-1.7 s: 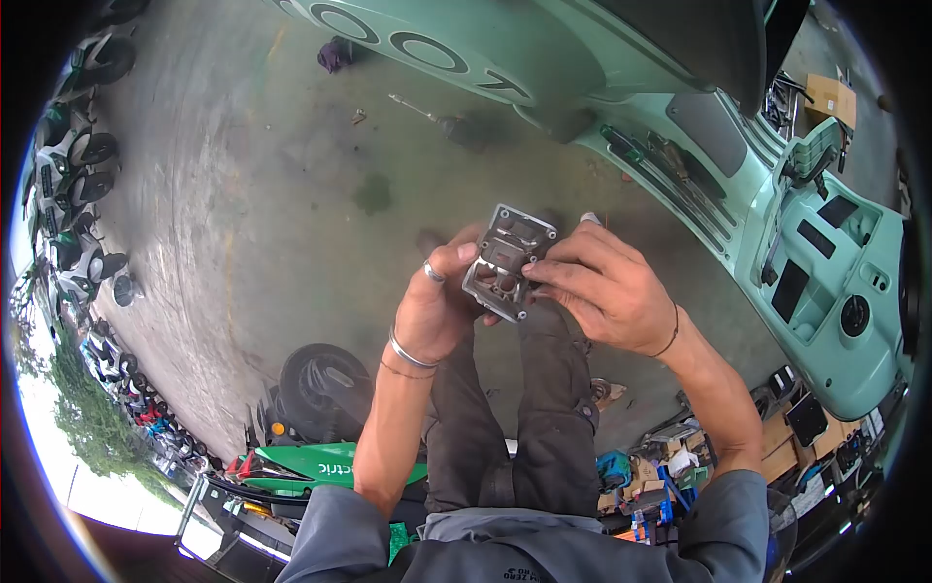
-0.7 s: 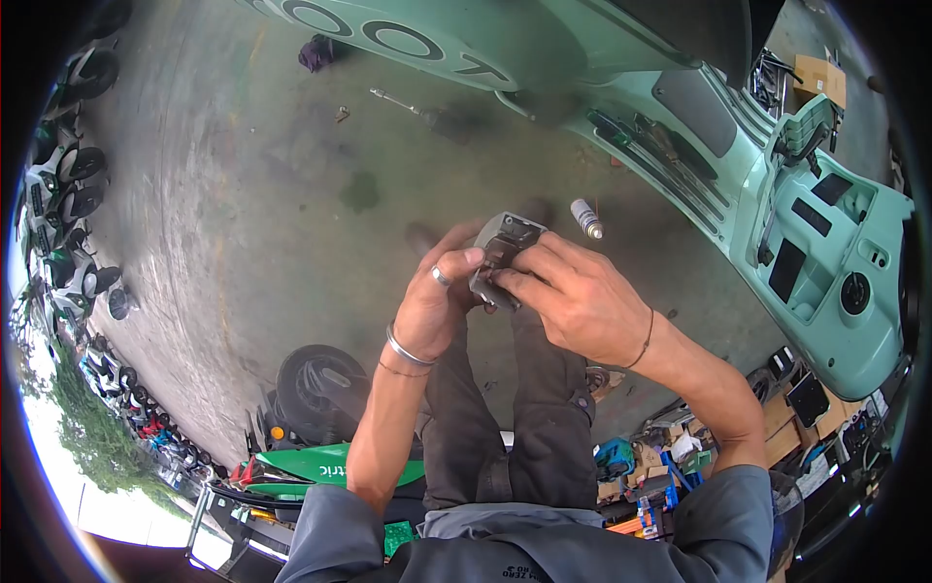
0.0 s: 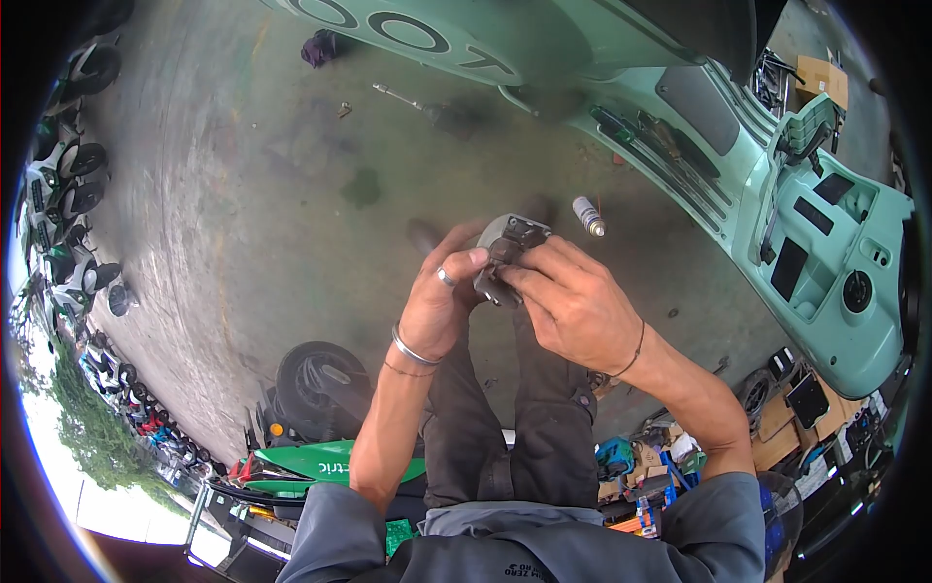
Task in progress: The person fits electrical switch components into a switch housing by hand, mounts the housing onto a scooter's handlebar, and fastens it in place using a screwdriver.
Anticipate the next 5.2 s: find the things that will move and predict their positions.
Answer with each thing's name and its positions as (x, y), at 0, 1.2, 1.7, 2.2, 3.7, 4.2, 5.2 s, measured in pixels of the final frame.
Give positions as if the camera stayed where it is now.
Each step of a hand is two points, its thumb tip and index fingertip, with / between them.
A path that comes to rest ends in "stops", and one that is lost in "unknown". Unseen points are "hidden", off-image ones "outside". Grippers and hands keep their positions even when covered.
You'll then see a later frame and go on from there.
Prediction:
gray switch housing: (505, 254) (490, 259) (490, 265) (486, 268) hidden hidden hidden
left hand: (478, 249)/(497, 223) (452, 248)/(480, 251) (456, 258)/(488, 254) (443, 258)/(487, 248) unknown

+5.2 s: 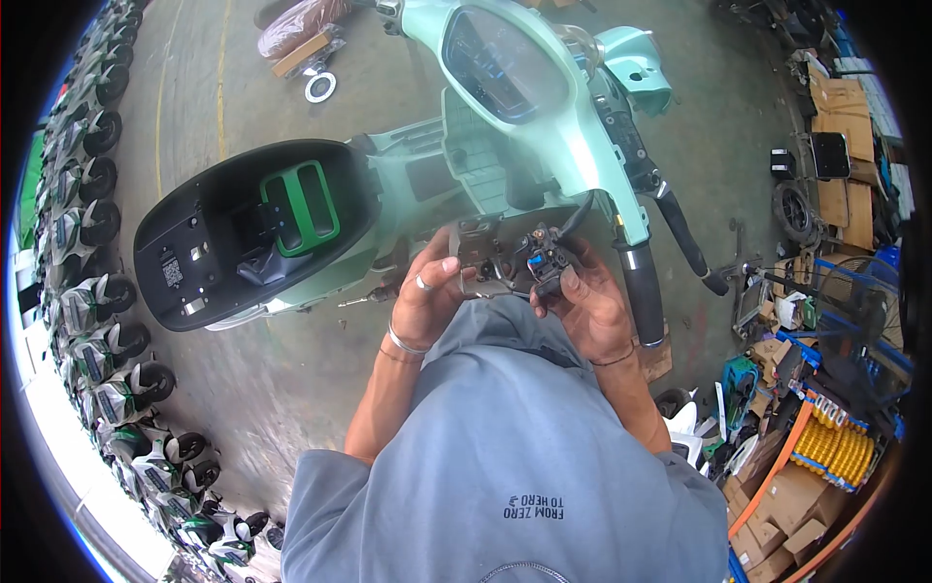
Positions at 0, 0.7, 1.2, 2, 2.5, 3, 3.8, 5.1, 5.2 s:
gray switch housing: (476, 254) (477, 257) (489, 253) (491, 257) (501, 255) (502, 250) (513, 243) (524, 251) (524, 251)
black wired switch assembly with blue part: (546, 261) (541, 260) (550, 260) (565, 271) (560, 271) (546, 261) (537, 254) (551, 257) (551, 257)
left hand: (452, 261)/(482, 225) (451, 262)/(478, 231) (479, 273)/(482, 219) (499, 309)/(465, 221) (513, 321)/(470, 239) (514, 309)/(472, 236) (509, 282)/(496, 232) (522, 289)/(507, 232) (522, 288)/(508, 234)
right hand: (569, 271)/(553, 231) (564, 277)/(547, 230) (556, 277)/(549, 232) (546, 310)/(586, 241) (543, 315)/(570, 241) (549, 292)/(568, 223) (531, 281)/(595, 200) (555, 279)/(601, 206) (555, 279)/(601, 206)

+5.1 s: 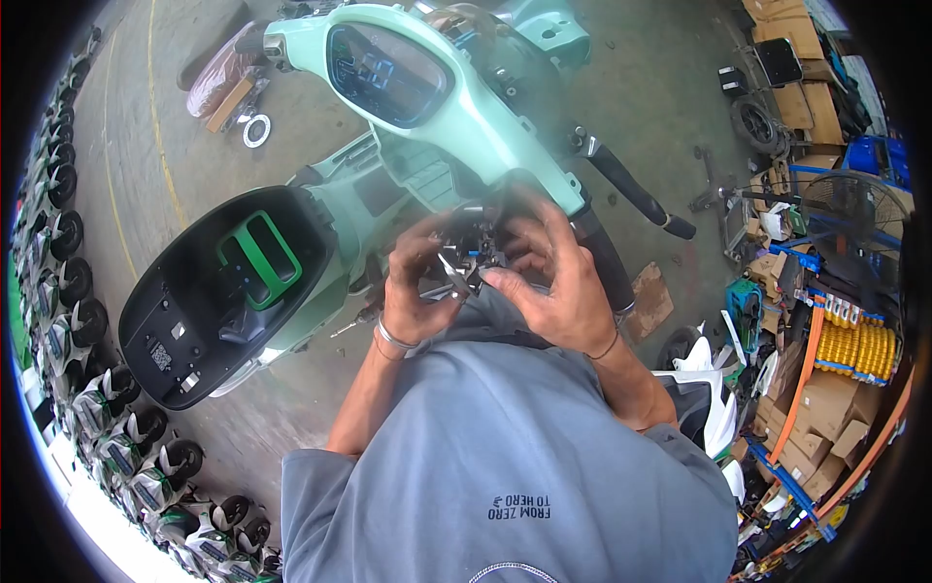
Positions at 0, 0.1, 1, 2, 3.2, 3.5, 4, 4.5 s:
left hand: (475, 288)/(438, 239) (475, 287)/(439, 240) (447, 297)/(436, 225) (479, 295)/(473, 208) unknown
right hand: (494, 275)/(524, 186) (494, 275)/(524, 186) (484, 271)/(507, 215) (500, 278)/(510, 249) (498, 275)/(508, 246) (491, 274)/(504, 246) (499, 288)/(508, 249) (501, 283)/(513, 251)

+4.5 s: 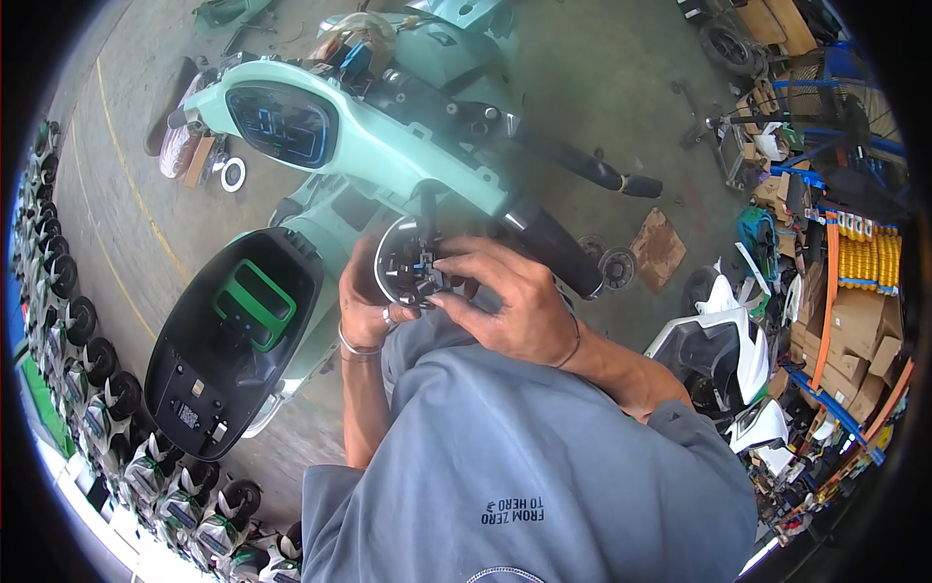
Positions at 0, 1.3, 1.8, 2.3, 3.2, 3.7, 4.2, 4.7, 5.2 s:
gray switch housing: (400, 261) (410, 260) (404, 261) (412, 265) (403, 265) (413, 264) (428, 267) (419, 269) (418, 270)
black wired switch assembly with blue part: (421, 271) (421, 267) (420, 268) (423, 273) (411, 276) (422, 275) (442, 249) (432, 250) (425, 256)
left hand: (419, 319)/(394, 226) (429, 322)/(399, 226) (427, 320)/(396, 223) (434, 319)/(401, 231) (421, 328)/(399, 228) (429, 320)/(402, 228) (460, 318)/(392, 231) (446, 324)/(392, 233) (442, 322)/(401, 231)
right hand: (443, 299)/(443, 266) (441, 301)/(441, 270) (440, 296)/(441, 267) (445, 300)/(444, 273) (430, 300)/(433, 260) (436, 288)/(436, 250) (458, 265)/(455, 242) (447, 275)/(447, 254) (440, 284)/(448, 273)

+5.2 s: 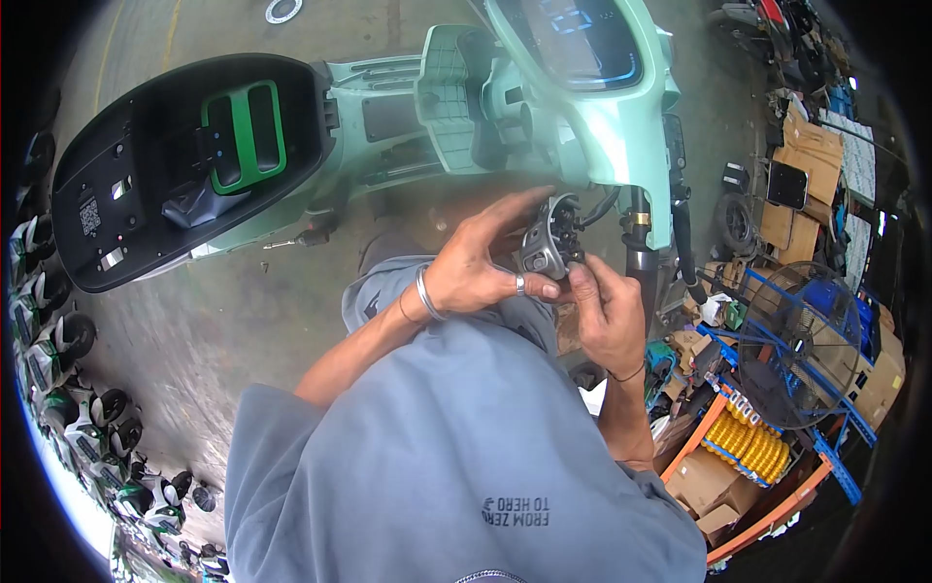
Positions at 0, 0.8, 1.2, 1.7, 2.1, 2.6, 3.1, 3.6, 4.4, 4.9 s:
black wired switch assembly with blue part: (568, 233) (554, 241) (563, 241) (566, 247) (568, 245) (559, 245) stops
right hand: (575, 267)/(567, 260) (583, 257)/(574, 224) (570, 261)/(573, 224) (574, 260)/(577, 236) (573, 261)/(576, 233) (586, 234)/(566, 229) (565, 253)/(565, 248) (568, 254)/(570, 254) (571, 244)/(567, 246) (572, 246)/(569, 238)

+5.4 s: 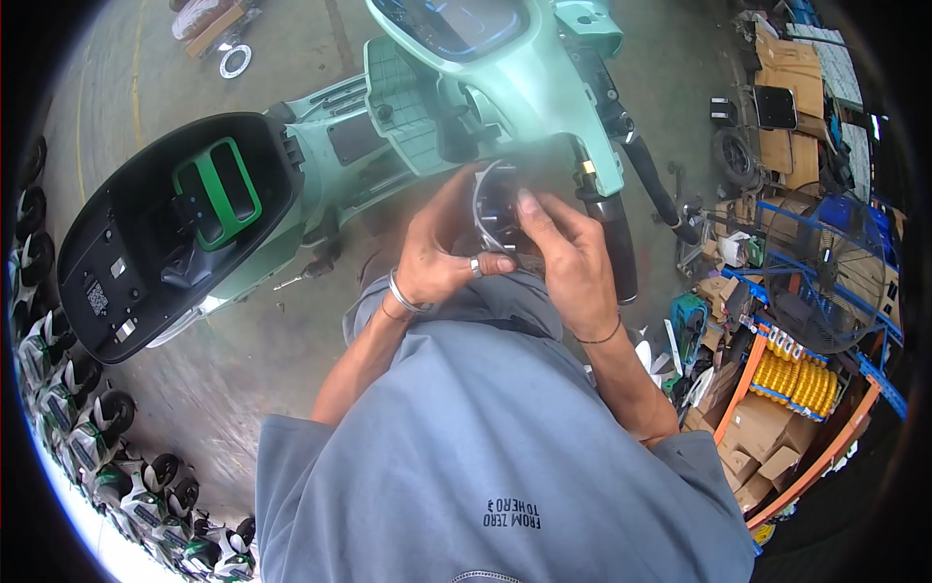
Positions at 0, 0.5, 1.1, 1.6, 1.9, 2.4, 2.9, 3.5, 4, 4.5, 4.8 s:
gray switch housing: (497, 207) (509, 217) (503, 220) (475, 193) (467, 183) (474, 182) (481, 189) (496, 202) (496, 211) (492, 202) (490, 196)
black wired switch assembly with blue part: (507, 214) (538, 197) (523, 195) (492, 197) (490, 181) (498, 183) (501, 185) (511, 201) (517, 202) (511, 196) (515, 188)
left hand: (519, 273)/(493, 164) (528, 270)/(498, 172) (522, 276)/(496, 172) (446, 236)/(489, 160) (420, 166)/(479, 166) (410, 160)/(483, 163) (427, 170)/(486, 172) (452, 201)/(514, 191) (465, 222)/(514, 194) (464, 210)/(513, 206) (443, 176)/(501, 210)
right hand: (526, 198)/(509, 202) (549, 196)/(527, 183) (530, 196)/(518, 191) (509, 203)/(514, 196) (506, 197)/(531, 156) (502, 199)/(498, 152) (495, 194)/(491, 161) (494, 226)/(505, 160) (510, 220)/(496, 156) (513, 205)/(498, 166) (516, 199)/(496, 163)

